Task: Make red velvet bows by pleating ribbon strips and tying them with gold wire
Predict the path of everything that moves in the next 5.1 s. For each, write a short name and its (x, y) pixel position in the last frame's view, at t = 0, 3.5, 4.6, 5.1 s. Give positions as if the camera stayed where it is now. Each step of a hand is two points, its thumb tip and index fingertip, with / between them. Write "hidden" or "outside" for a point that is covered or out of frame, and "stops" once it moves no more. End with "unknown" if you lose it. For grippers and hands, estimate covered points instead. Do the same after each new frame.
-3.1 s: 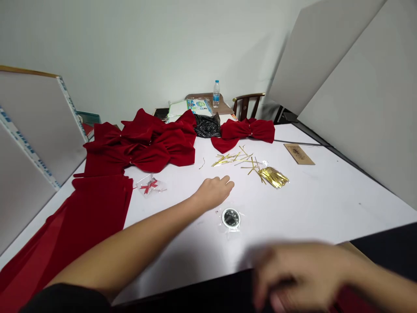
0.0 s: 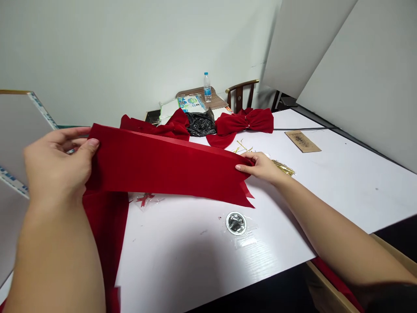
red velvet ribbon strip with notched ends: (166, 167) (156, 159) (175, 189) (166, 191)
left hand: (97, 143)/(91, 128) (74, 143)/(69, 139) (158, 163)/(158, 168) unknown
right hand: (234, 169)/(234, 165) (253, 145)/(253, 152) (189, 145)/(196, 154) (197, 120)/(205, 133)

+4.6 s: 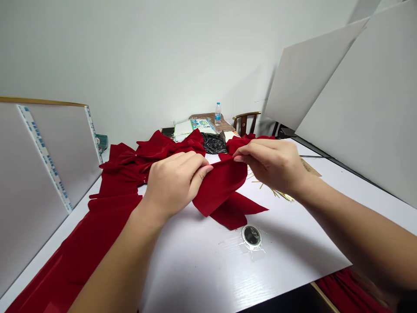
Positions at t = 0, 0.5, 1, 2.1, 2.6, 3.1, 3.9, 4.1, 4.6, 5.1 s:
red velvet ribbon strip with notched ends: (222, 187) (226, 183) (225, 223) (269, 205) (252, 246) (221, 218) (229, 201) stops
left hand: (209, 166)/(205, 171) (144, 127)/(154, 180) (238, 171)/(232, 182) (229, 168)/(224, 169) unknown
right hand: (239, 154)/(240, 161) (258, 138)/(256, 146) (235, 169)/(228, 163) (353, 220)/(326, 199) (383, 180)/(359, 183) (276, 184)/(279, 185) (244, 214)/(241, 202) (243, 217)/(242, 208) (243, 214)/(245, 209) (245, 208)/(248, 210)

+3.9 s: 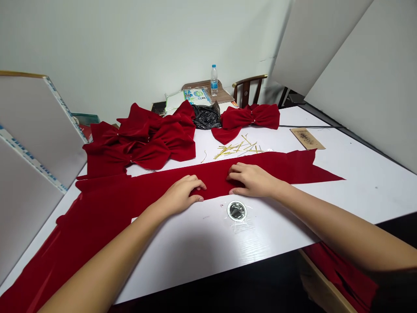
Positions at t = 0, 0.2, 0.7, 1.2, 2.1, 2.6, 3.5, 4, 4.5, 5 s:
left hand: (202, 197)/(204, 191) (202, 199)/(203, 191) (201, 196)/(201, 193) (200, 191)/(199, 193) (200, 189)/(199, 195) (200, 190)/(199, 194) (199, 189)/(201, 188) (200, 191)/(199, 198) stops
right hand: (229, 192)/(227, 180) (227, 195)/(227, 186) (228, 192)/(231, 187) (230, 186)/(234, 188) (231, 186)/(235, 189) (233, 186)/(235, 189) (234, 185)/(234, 185) (234, 186)/(236, 190) stops

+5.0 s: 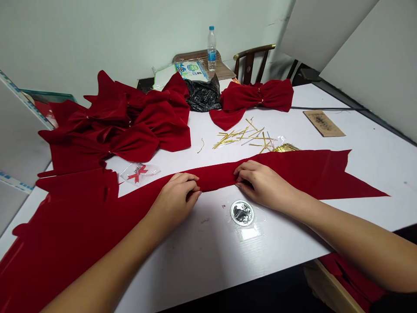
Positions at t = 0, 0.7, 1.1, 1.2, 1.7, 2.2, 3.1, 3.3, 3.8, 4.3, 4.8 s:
red velvet ribbon strip with notched ends: (217, 177) (217, 177) (218, 178) (218, 178) (219, 177) (220, 178) (220, 178) (221, 180) (219, 180) (225, 179) (230, 179)
left hand: (198, 189)/(196, 198) (198, 189)/(195, 197) (199, 188)/(199, 192) (199, 188)/(196, 195) (198, 185)/(200, 185) (200, 185)/(203, 184) (200, 184)/(201, 186) (201, 185)/(203, 187) (197, 184)/(195, 191) (218, 187)/(214, 178) (226, 180)/(226, 181)
right hand: (240, 182)/(240, 186) (241, 181)/(240, 185) (241, 180)/(244, 186) (241, 180)/(247, 186) (242, 179)/(240, 177) (240, 178)/(241, 181) (240, 178)/(241, 182) (242, 180)/(247, 184) (242, 178)/(245, 179) (239, 176)/(234, 179) (239, 186)/(236, 181)

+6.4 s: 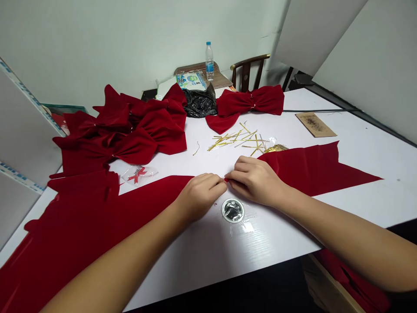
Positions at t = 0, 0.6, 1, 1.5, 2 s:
red velvet ribbon strip with notched ends: (226, 180) (237, 159) (242, 154) (241, 154) (238, 163)
red velvet bow tied with gold wire: (114, 155) (114, 155) (113, 149) (108, 121) (163, 84)
left hand: (222, 186)/(225, 192) (176, 152)/(192, 145) (113, 152)/(116, 148) (95, 131)/(88, 127) (188, 90)/(173, 85)
right hand: (229, 179)/(228, 180) (246, 158)/(241, 157) (251, 155)/(247, 154) (249, 155)/(244, 155) (245, 162)/(239, 161)

